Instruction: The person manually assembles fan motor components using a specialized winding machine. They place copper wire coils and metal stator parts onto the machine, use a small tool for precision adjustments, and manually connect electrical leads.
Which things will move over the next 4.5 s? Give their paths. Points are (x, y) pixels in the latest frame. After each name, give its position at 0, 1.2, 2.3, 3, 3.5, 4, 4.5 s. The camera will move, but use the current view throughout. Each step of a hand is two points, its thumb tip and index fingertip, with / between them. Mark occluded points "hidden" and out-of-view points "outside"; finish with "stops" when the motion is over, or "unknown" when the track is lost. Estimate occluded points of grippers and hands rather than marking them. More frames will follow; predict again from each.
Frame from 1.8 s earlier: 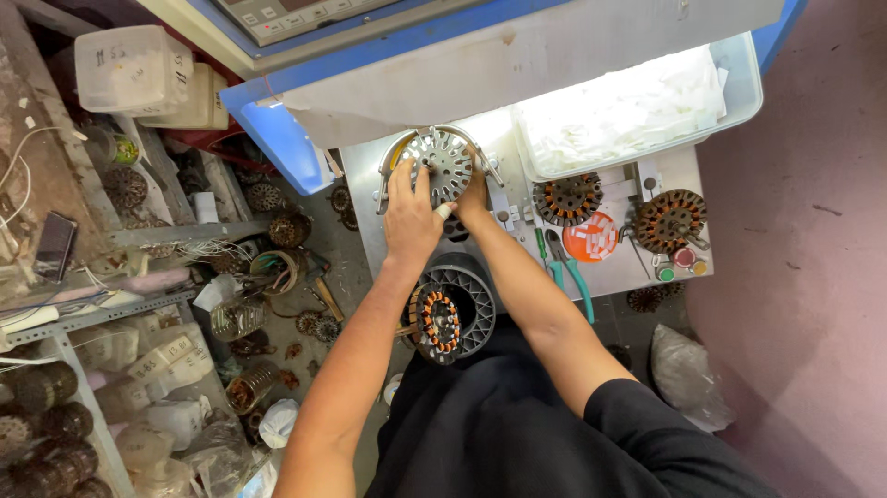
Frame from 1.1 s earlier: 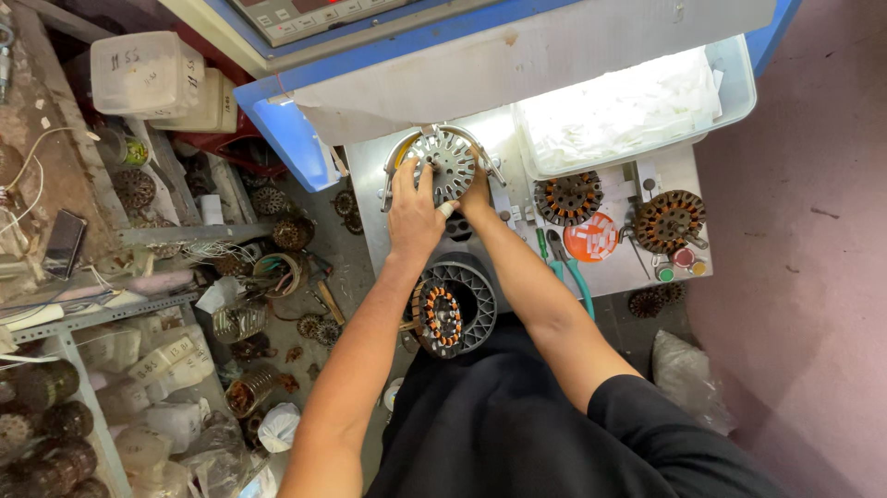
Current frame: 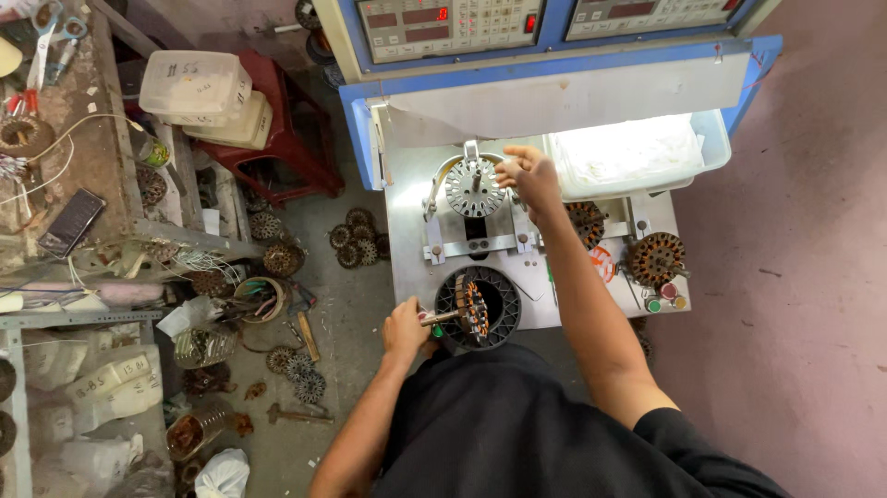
left hand: (425, 315)/(417, 311) (422, 322)/(422, 307) (488, 275)/(486, 273) (403, 318)/(403, 313) (357, 461)/(360, 461) (329, 407)/(331, 405) (328, 392)/(330, 392)
right hand: (504, 161)/(504, 147) (503, 264)/(497, 260) (497, 163)/(495, 165) (489, 168)/(488, 169) (482, 161)/(483, 159) (483, 176)/(479, 175) (483, 157)/(478, 156)

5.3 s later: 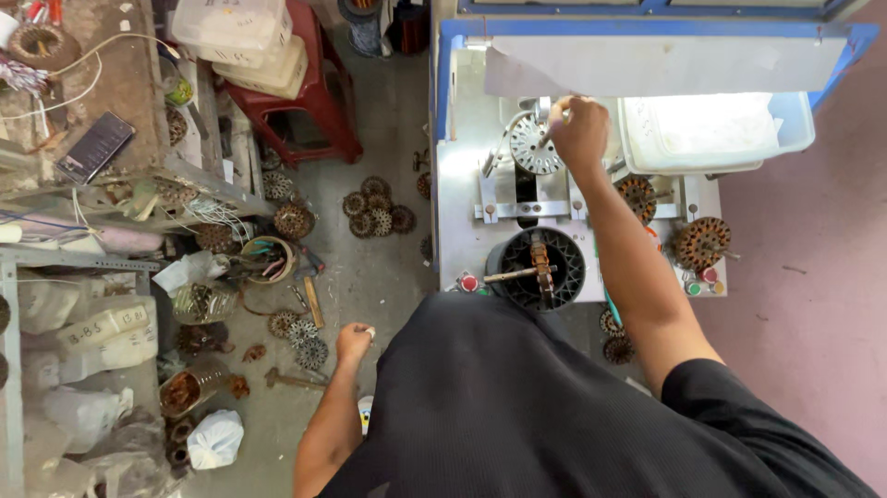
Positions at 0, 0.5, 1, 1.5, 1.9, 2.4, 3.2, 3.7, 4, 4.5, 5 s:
metal hex key: hidden (559, 248) (556, 189) (546, 188) (553, 181) (550, 183) (543, 192) (563, 170) (551, 182) (542, 187) (547, 182)
left hand: (377, 322)/(374, 324) (425, 258)/(425, 254) (523, 199)/(525, 198) (509, 180)/(509, 179) stops
right hand: (561, 111)/(560, 118) (554, 264)/(556, 260) (532, 217)/(530, 217) (528, 216)/(533, 208) (527, 211)/(529, 206) (527, 209)/(528, 208) (532, 199)/(527, 201) (531, 206)/(531, 205) (520, 211)/(524, 214) (523, 208)/(512, 219) (520, 208)/(524, 214)

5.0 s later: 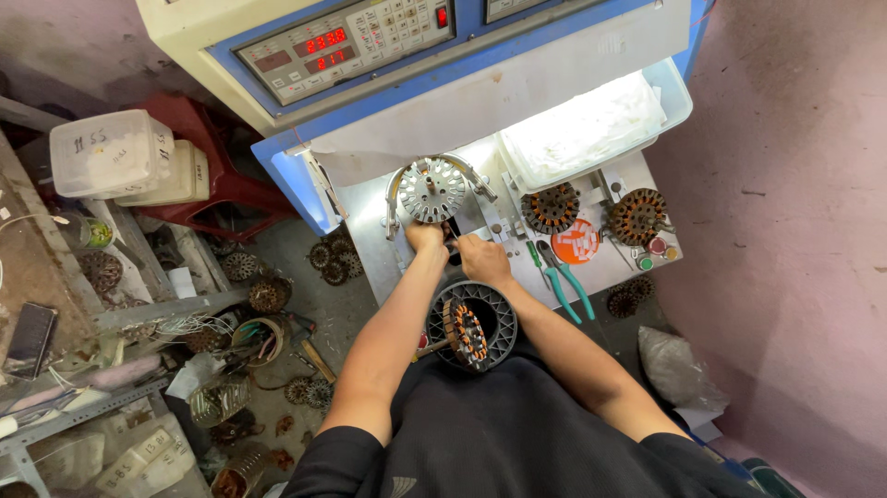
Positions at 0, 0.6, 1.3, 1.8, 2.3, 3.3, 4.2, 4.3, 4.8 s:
copper-wound stator with shaft: (466, 333) (466, 333) (466, 333) (466, 333) (466, 333) hidden (469, 318) (471, 316) (482, 318)
metal hex key: (452, 238) (455, 244) (488, 281) (494, 287) (494, 287) hidden hidden hidden hidden
small white insulation piece: hidden hidden hidden hidden (575, 239) (489, 340) (475, 315) (470, 319) (465, 321)
left hand: (437, 213)/(437, 213) (441, 216)/(440, 214) (439, 334)/(438, 309) (388, 342)/(386, 328) (419, 340)/(419, 330) (480, 353)/(473, 344) (439, 338)/(428, 307) (444, 339)/(440, 301) (454, 333)/(452, 305)
right hand: (456, 246)/(463, 249) (471, 226)/(463, 236) (515, 279)/(523, 287) (583, 252)/(581, 245) (583, 250)/(581, 240) (500, 337)/(499, 332) (481, 320)/(480, 312) (476, 323)/(475, 315) (469, 321)/(470, 317)

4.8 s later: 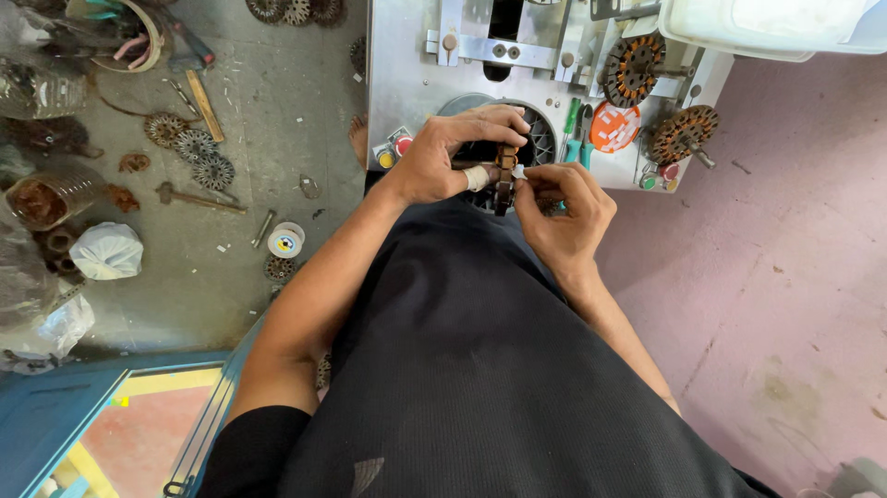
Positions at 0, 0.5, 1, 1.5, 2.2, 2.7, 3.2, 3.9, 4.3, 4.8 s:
copper-wound stator with shaft: (504, 172) (506, 176) (506, 182) (509, 184) (503, 168) (490, 162) (489, 168) (489, 168) (489, 168) (470, 173)
left hand: (488, 176)/(519, 143) (490, 170)/(521, 143) (490, 171)/(519, 145) (489, 178)/(516, 145) (509, 219)/(530, 100) (517, 170)/(530, 94) (565, 44)/outside (557, 37)/outside (568, 71)/outside (499, 239)/(513, 118)
right hand: (524, 174)/(531, 171) (519, 179)/(525, 173) (519, 179)/(524, 171) (519, 177)/(525, 164) (576, 128)/(584, 121) (556, 121)/(566, 112) (533, 63)/(604, 12) (540, 108)/(553, 96) (581, 149)/(589, 144) (557, 138)/(568, 132)

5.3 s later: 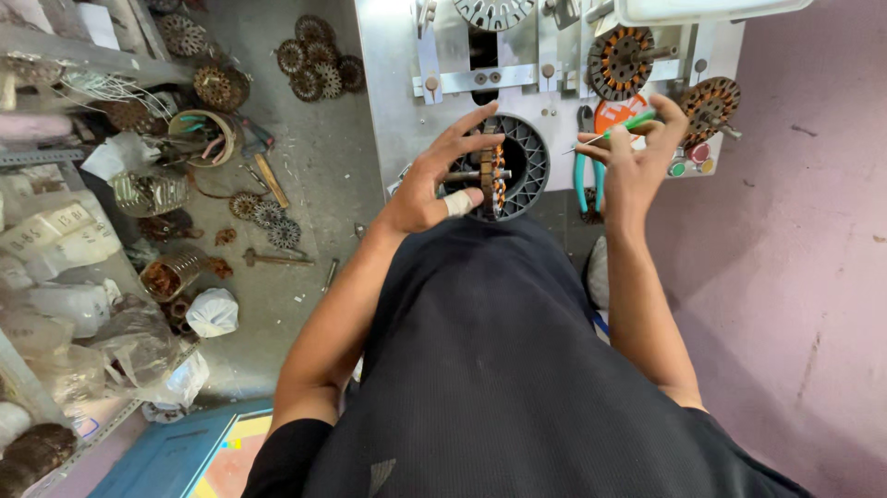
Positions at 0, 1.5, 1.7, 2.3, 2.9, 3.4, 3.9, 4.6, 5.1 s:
copper-wound stator with shaft: (492, 174) (509, 186) (510, 190) (507, 194) (506, 193) (499, 190) (489, 179) (501, 174) (505, 161)
small green screwdriver: (618, 129) (528, 213) (541, 208) (546, 192) (561, 157) (668, 160) (639, 171) (600, 186) (553, 214)
small white insulation piece: hidden hidden hidden hidden hidden hidden (627, 130) (566, 162) (522, 202)
left hand: (479, 208)/(499, 142) (491, 184)/(525, 150) (498, 184)/(525, 156) (489, 186)/(522, 154) (490, 172)/(518, 150) (478, 172)/(510, 144) (480, 166)/(504, 145) (545, 175)/(548, 146) (508, 201)/(520, 192)
right hand: (618, 131)/(652, 102) (526, 204)/(538, 208) (531, 201)/(563, 207) (529, 186)/(550, 176) (542, 164)/(566, 135) (655, 135)/(677, 134) (622, 134)/(624, 128) (576, 173)/(584, 167) (533, 202)/(536, 189)

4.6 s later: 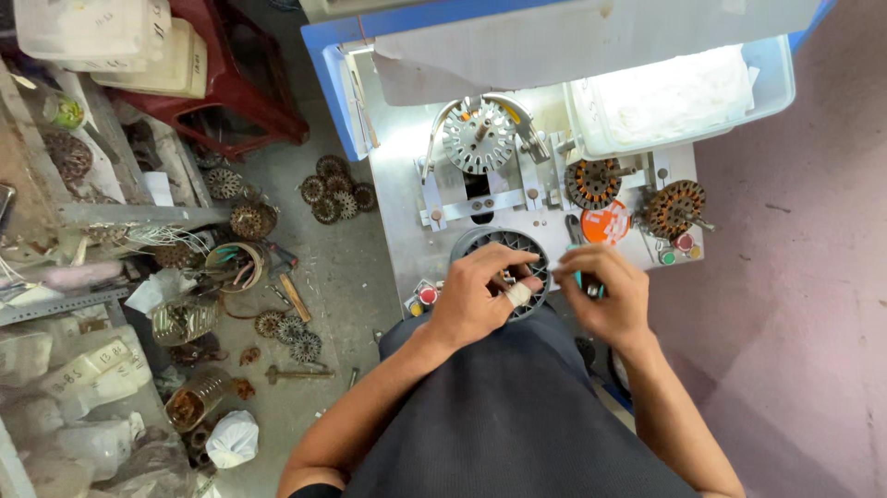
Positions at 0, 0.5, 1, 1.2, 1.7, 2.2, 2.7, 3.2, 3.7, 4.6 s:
small green screwdriver: (589, 282) (551, 311) (560, 312) (557, 307) (554, 309) (563, 300) (554, 304) (557, 283) (563, 281) (546, 279)
small white insulation piece: (553, 267) (520, 306) (530, 286) (525, 285) (523, 282) (522, 283) (520, 281) (520, 290) (522, 289) hidden
left hand: (534, 284)/(533, 260) (507, 306)/(516, 299) (496, 287)/(518, 250) (502, 289)/(523, 258) (500, 288)/(518, 260) (500, 289)/(517, 262) (500, 289)/(516, 263) (499, 285)/(517, 266) (500, 286)/(519, 262) (495, 295)/(513, 244)
right hand: (564, 275)/(568, 270) (531, 304)/(531, 293) (534, 292)/(540, 283) (529, 289)/(533, 279) (528, 287)/(533, 279) (529, 286)/(533, 281) (525, 286)/(529, 280) (525, 293)/(528, 281) (530, 294)/(529, 282) (525, 288)/(530, 271)

